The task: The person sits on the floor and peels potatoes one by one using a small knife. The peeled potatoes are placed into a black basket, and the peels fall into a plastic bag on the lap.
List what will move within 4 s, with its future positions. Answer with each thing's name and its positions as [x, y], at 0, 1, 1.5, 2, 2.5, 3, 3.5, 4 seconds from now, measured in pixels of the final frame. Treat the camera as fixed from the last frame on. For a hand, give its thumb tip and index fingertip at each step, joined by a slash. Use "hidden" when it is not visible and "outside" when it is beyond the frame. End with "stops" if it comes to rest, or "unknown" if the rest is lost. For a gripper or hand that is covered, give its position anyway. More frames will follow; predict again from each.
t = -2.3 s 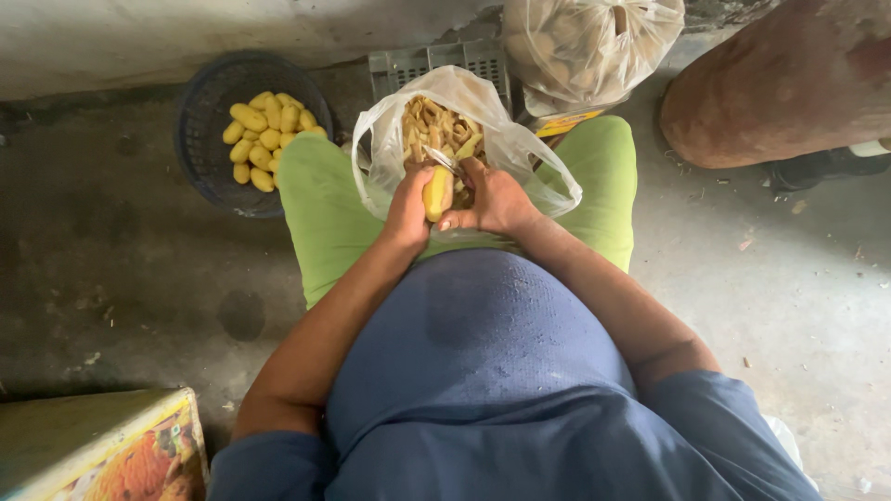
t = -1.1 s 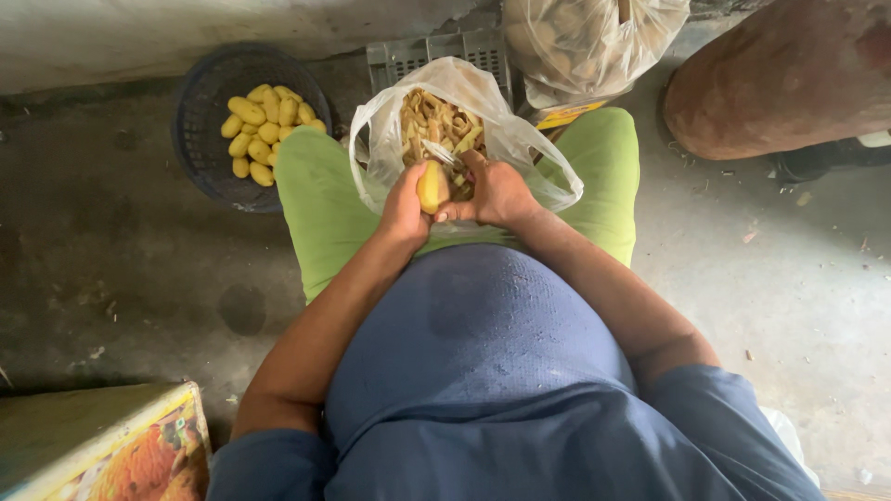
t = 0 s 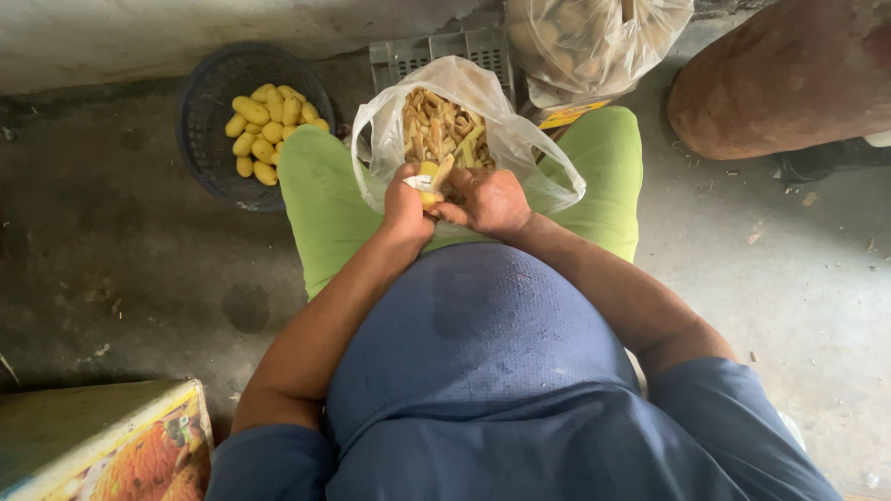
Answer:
small metal peeler knife: [425, 184] [445, 158] [443, 165] [428, 181] [426, 193] [450, 159] [442, 171] [441, 168]
right hand: [432, 218]/[453, 187] [443, 224]/[463, 157] [439, 223]/[466, 174] [432, 215]/[460, 189] [431, 209]/[458, 192] [447, 228]/[463, 164] [440, 224]/[464, 179] [436, 221]/[465, 181]

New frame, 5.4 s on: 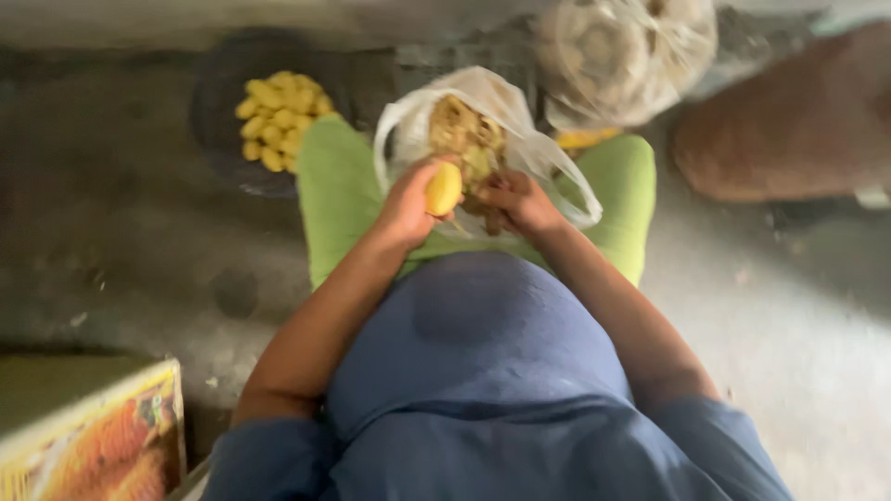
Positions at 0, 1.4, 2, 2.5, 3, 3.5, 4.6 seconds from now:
oval potato: hidden hidden hidden hidden [485, 168] [490, 187] [485, 198]
small metal peeler knife: hidden [609, 128] [619, 143] [615, 154] [540, 148] [525, 154] [481, 183]
open plastic bag of peels: [471, 149] [504, 160] [501, 161] [499, 160] [501, 153] stops
left hand: [431, 161]/[448, 156] [519, 223]/[520, 222] [504, 202]/[503, 201] [503, 207]/[505, 184] [468, 163]/[489, 157] [475, 174]/[493, 168] [475, 179]/[486, 176]
right hand: [484, 195]/[480, 196] [594, 156]/[624, 126] [621, 175]/[632, 147] [609, 184]/[622, 161] [544, 185]/[556, 159] [510, 194]/[517, 165] [479, 220]/[515, 190]

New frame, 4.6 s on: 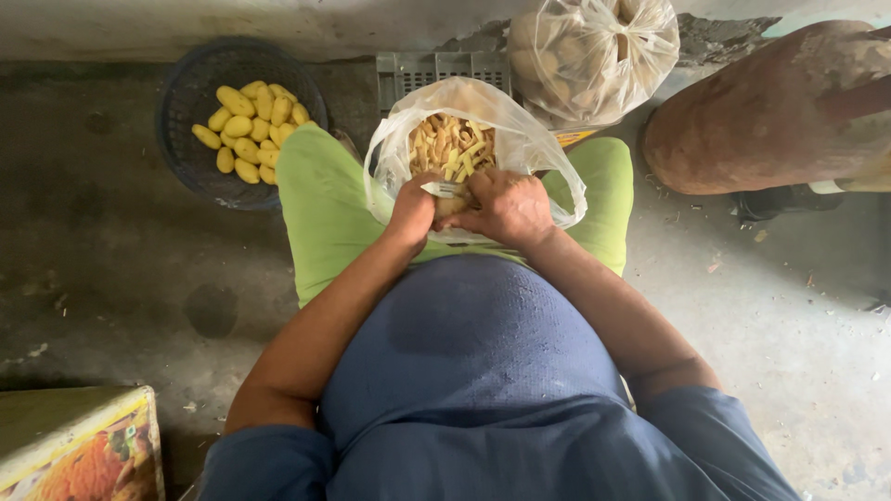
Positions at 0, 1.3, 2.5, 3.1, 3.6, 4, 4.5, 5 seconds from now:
oval potato: [450, 203] [449, 210] [444, 213] [443, 184] [442, 199] [438, 204] [438, 203] [437, 193]
small metal peeler knife: [445, 189] [445, 189] [446, 192] [464, 155] [466, 162] [445, 166] [440, 175] [440, 175]
left hand: [439, 185]/[450, 182] [447, 190]/[462, 191] [459, 231]/[462, 205] [421, 166]/[452, 174] [431, 180]/[449, 178] [431, 183]/[446, 180] [443, 209]/[438, 182] [421, 166]/[443, 166]
right hand: [445, 225]/[479, 195] [444, 235]/[470, 196] [449, 245]/[465, 196] [457, 180]/[466, 175] [466, 187]/[477, 173] [446, 216]/[468, 178] [438, 229]/[470, 184] [438, 217]/[469, 179]

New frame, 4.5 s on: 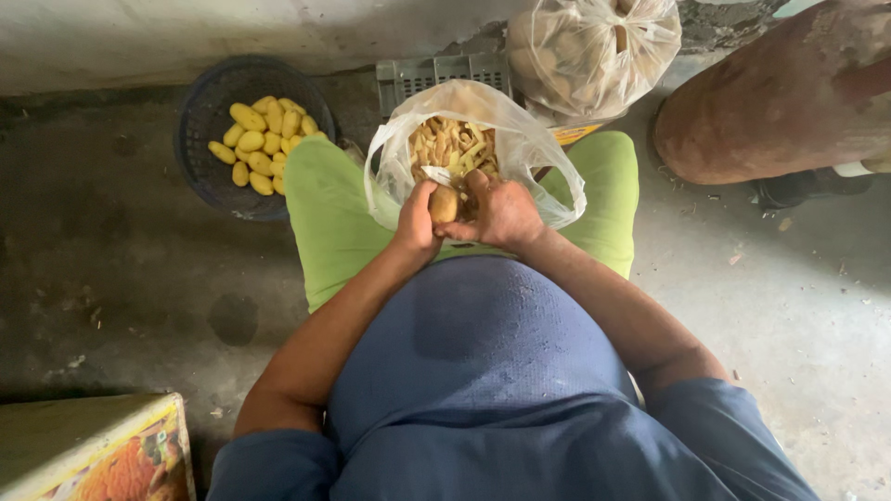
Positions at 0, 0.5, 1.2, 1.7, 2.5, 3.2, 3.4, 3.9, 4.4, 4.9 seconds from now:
oval potato: [443, 205] [443, 195] [441, 186] [440, 200] [435, 203] [432, 193] [437, 199] [440, 204] [434, 200] [433, 199]
small metal peeler knife: [441, 177] [441, 177] [436, 203] [448, 168] [434, 188] [448, 174] [449, 173] [443, 176] [431, 194] [445, 169]
left hand: [448, 210]/[442, 184] [425, 169]/[448, 167] [425, 172]/[440, 170] [427, 177]/[445, 173] [424, 176]/[439, 175] [414, 172]/[432, 166] [421, 175]/[438, 171] [426, 180]/[442, 181] [420, 176]/[434, 174] [414, 179]/[428, 176]
right hand: [442, 231]/[473, 184] [441, 219]/[470, 179] [447, 211]/[473, 200] [449, 235]/[472, 188] [438, 229]/[465, 192] [446, 224]/[468, 190] [448, 237]/[468, 181] [443, 234]/[466, 189] [437, 229]/[459, 197] [445, 234]/[468, 181]

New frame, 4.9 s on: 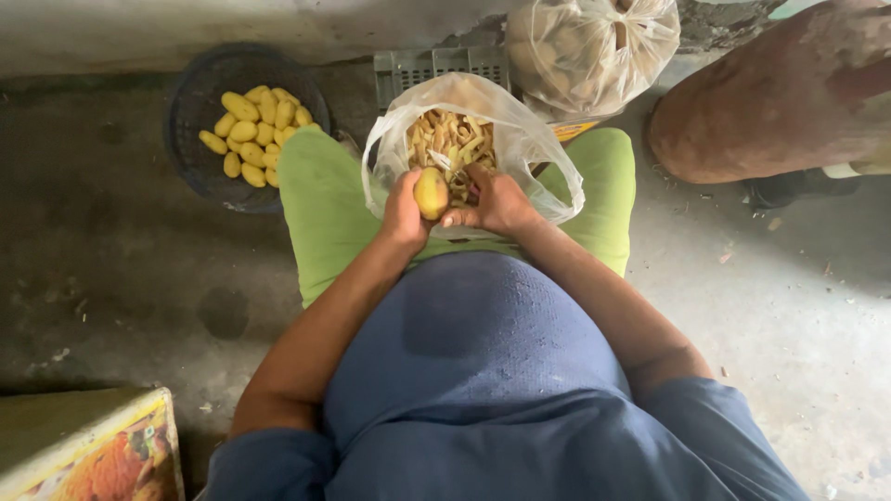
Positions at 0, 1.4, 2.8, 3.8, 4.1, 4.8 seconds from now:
small metal peeler knife: [444, 163] [442, 168] [445, 163] [427, 203] [444, 163] [429, 184]
right hand: [444, 229]/[467, 175] [442, 237]/[467, 189] [447, 219]/[466, 169] [435, 213]/[458, 197] [441, 231]/[464, 168] [432, 215]/[455, 189]

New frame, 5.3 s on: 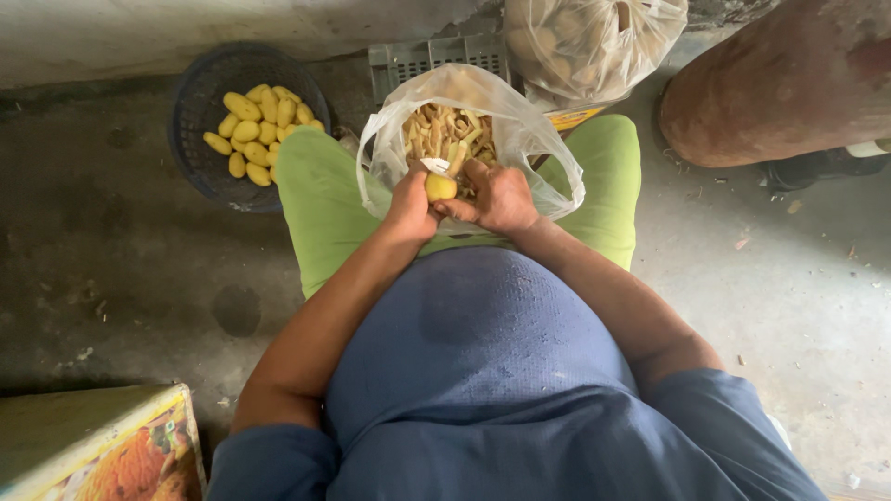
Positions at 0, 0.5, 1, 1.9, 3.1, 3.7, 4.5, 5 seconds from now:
small metal peeler knife: [440, 167] [445, 159] [445, 163] [432, 180] [444, 159] [432, 190] [445, 158] [450, 157]
right hand: [439, 212]/[468, 175] [444, 221]/[464, 165] [444, 231]/[463, 167] [435, 219]/[460, 180] [441, 229]/[466, 173] [439, 205]/[464, 189] [444, 228]/[466, 174] [444, 230]/[471, 168]

